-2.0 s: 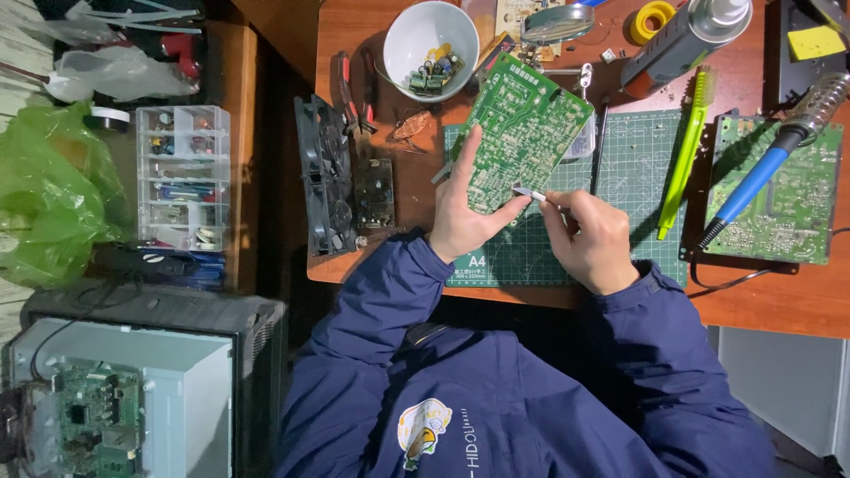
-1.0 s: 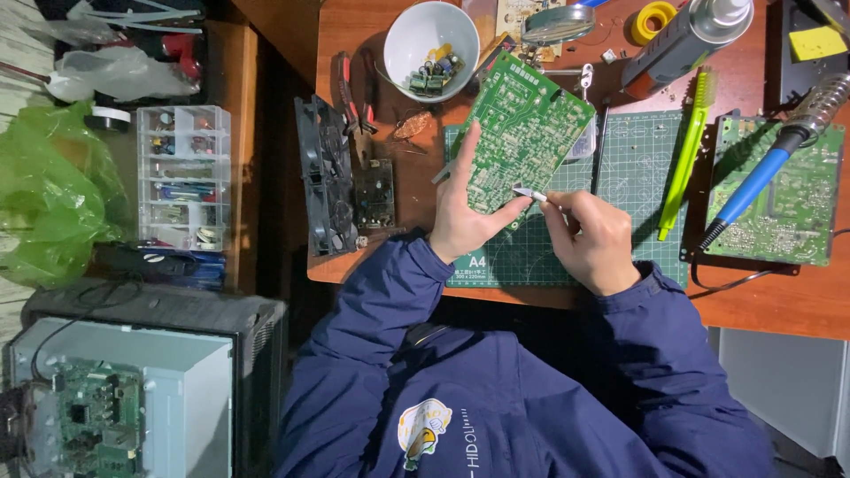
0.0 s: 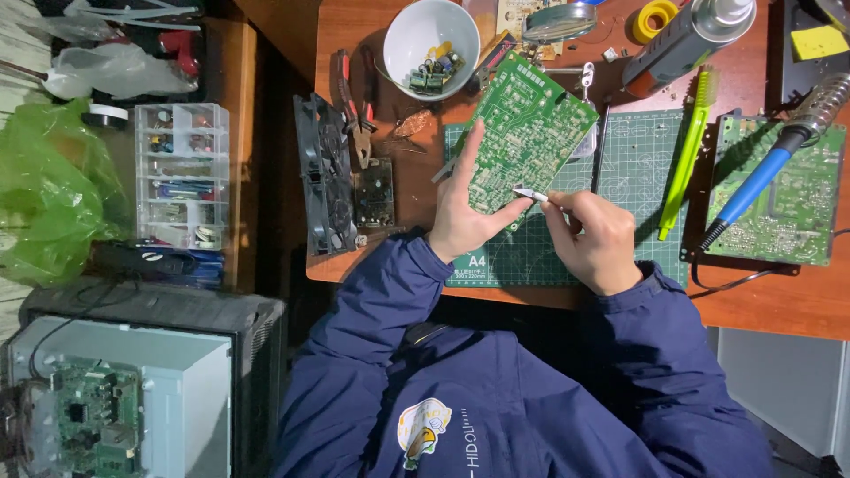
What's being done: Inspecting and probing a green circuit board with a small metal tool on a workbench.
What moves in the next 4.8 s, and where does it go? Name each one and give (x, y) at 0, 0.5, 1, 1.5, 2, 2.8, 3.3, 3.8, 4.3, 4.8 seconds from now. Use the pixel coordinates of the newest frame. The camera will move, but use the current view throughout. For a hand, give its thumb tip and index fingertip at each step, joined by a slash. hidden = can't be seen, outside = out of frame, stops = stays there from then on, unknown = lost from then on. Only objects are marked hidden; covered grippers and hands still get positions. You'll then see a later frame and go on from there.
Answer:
green circuit board with cut corner: (523, 135) (524, 135) (518, 132) (505, 128) (504, 132) (503, 133) (512, 122) (523, 129) (525, 132) (514, 125)
silver craft knife: (549, 200) (549, 200) (577, 200) (620, 174) (618, 170) (633, 172) (622, 178) stops
left hand: (530, 201)/(472, 125) (530, 201)/(472, 125) (519, 192)/(458, 119) (493, 175)/(445, 112) (494, 179)/(448, 115) (481, 182)/(453, 121) (502, 190)/(476, 135) (510, 202)/(499, 161) (517, 204)/(500, 158) (515, 195)/(463, 138)
right hand: (551, 200)/(551, 199) (550, 200)/(552, 199) (576, 192)/(570, 191) (623, 176)/(623, 163) (626, 182)/(611, 180) (613, 170)/(621, 159) (535, 177)/(531, 175) (534, 174)/(529, 173) (541, 178)/(537, 182) (542, 183)/(538, 184)

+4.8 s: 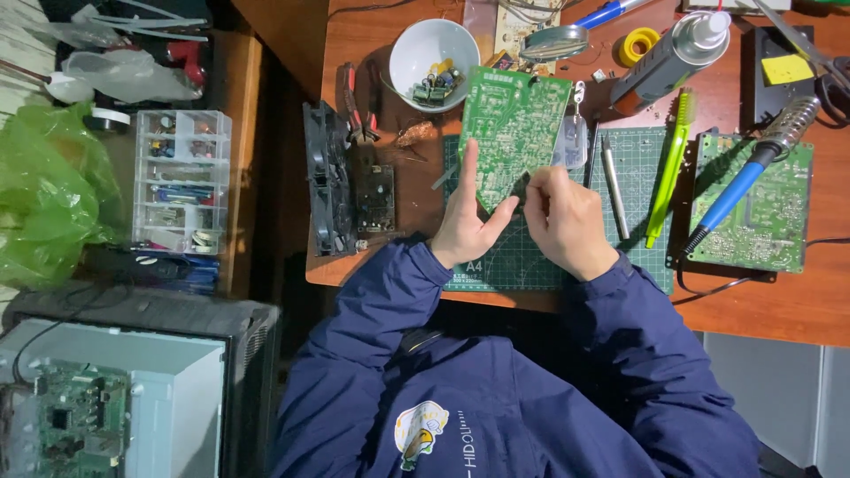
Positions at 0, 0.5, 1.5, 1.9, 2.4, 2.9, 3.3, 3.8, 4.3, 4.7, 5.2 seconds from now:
green circuit board with cut corner: (513, 135) (508, 135) (508, 137) (525, 143) (530, 146) (519, 140) (515, 143) stops
left hand: (512, 201)/(466, 146) (511, 206)/(464, 151) (510, 208)/(465, 155) (513, 211)/(495, 166) (516, 214)/(504, 170) (515, 200)/(456, 130) (502, 191)/(453, 118) (495, 187)/(454, 121) (498, 189)/(458, 119) stops
right hand: (539, 190)/(535, 191) (541, 190)/(531, 179) (537, 189)/(532, 183) (538, 185)/(535, 183) (542, 186)/(540, 191) (566, 169)/(567, 150) (538, 192)/(541, 168) (528, 198)/(540, 173) stops

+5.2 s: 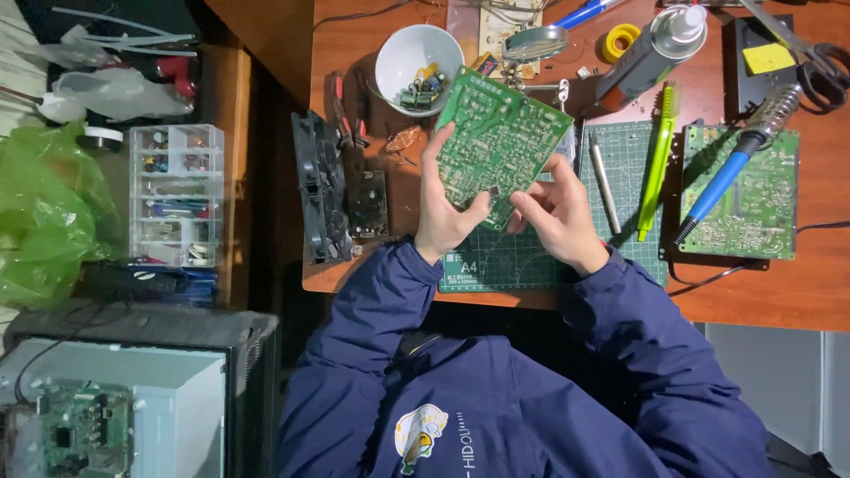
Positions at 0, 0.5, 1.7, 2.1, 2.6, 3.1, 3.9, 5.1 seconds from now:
green circuit board with cut corner: (497, 147) (498, 145) (498, 143) (497, 142) (500, 145) (475, 147) (462, 141) (467, 139)
red-handled metal screwdriver: hidden hidden hidden hidden hidden (537, 211) (540, 216) (518, 193)
left hand: (484, 195)/(448, 127) (489, 196)/(448, 125) (483, 196)/(443, 126) (488, 187)/(442, 125) (494, 193)/(487, 151) (481, 183)/(456, 141) (471, 182)/(454, 144) (483, 186)/(441, 137)
right hand: (516, 199)/(524, 175) (516, 200)/(524, 174) (515, 199)/(523, 174) (517, 196)/(520, 169) (529, 189)/(528, 156) (535, 196)/(537, 181) (539, 218)/(551, 214) (528, 195)/(518, 192)

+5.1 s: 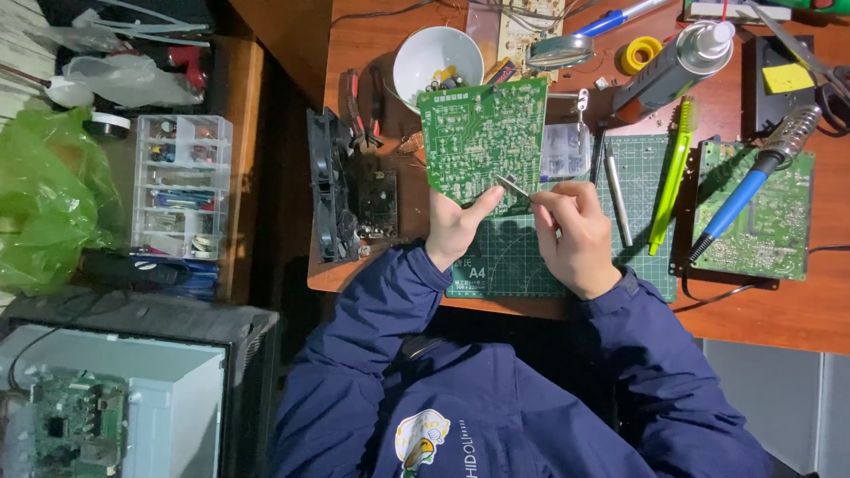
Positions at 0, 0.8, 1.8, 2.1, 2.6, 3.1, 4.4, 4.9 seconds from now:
green circuit board with cut corner: (485, 143) (467, 141) (470, 140) (469, 139) (472, 140) (457, 134) (471, 141) (463, 138)
left hand: (499, 192)/(459, 140) (484, 176)/(447, 133) (480, 174)/(441, 132) (479, 173)/(443, 132) (473, 172)/(444, 131) (467, 166)/(430, 128) (477, 173)/(442, 131) (474, 172)/(430, 132)
right hand: (544, 203)/(534, 199) (536, 208)/(525, 198) (538, 209)/(538, 213) (538, 209)/(538, 215) (537, 208)/(539, 218) (550, 208)/(551, 218) stops

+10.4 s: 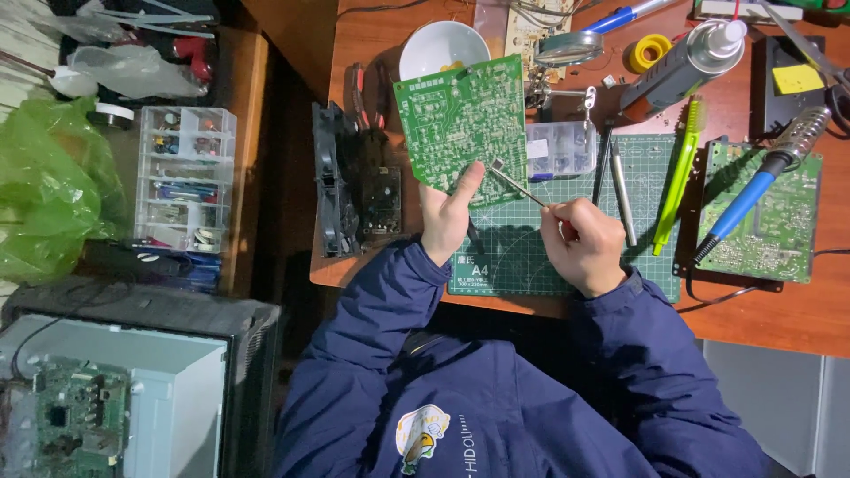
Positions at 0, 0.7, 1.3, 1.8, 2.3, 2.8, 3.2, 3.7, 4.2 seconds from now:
left hand: (472, 167)/(442, 129) (474, 167)/(445, 128) (477, 167)/(443, 127) (476, 168)/(451, 131) (476, 167)/(449, 128) (476, 168)/(446, 127) (489, 169)/(438, 125) (485, 174)/(441, 129) (493, 183)/(437, 132)
right hand: (553, 210)/(554, 227) (555, 208)/(555, 224) (553, 209)/(554, 227) (547, 209)/(550, 225) (548, 210)/(550, 227) (560, 207)/(560, 221) (560, 204)/(563, 210) stops

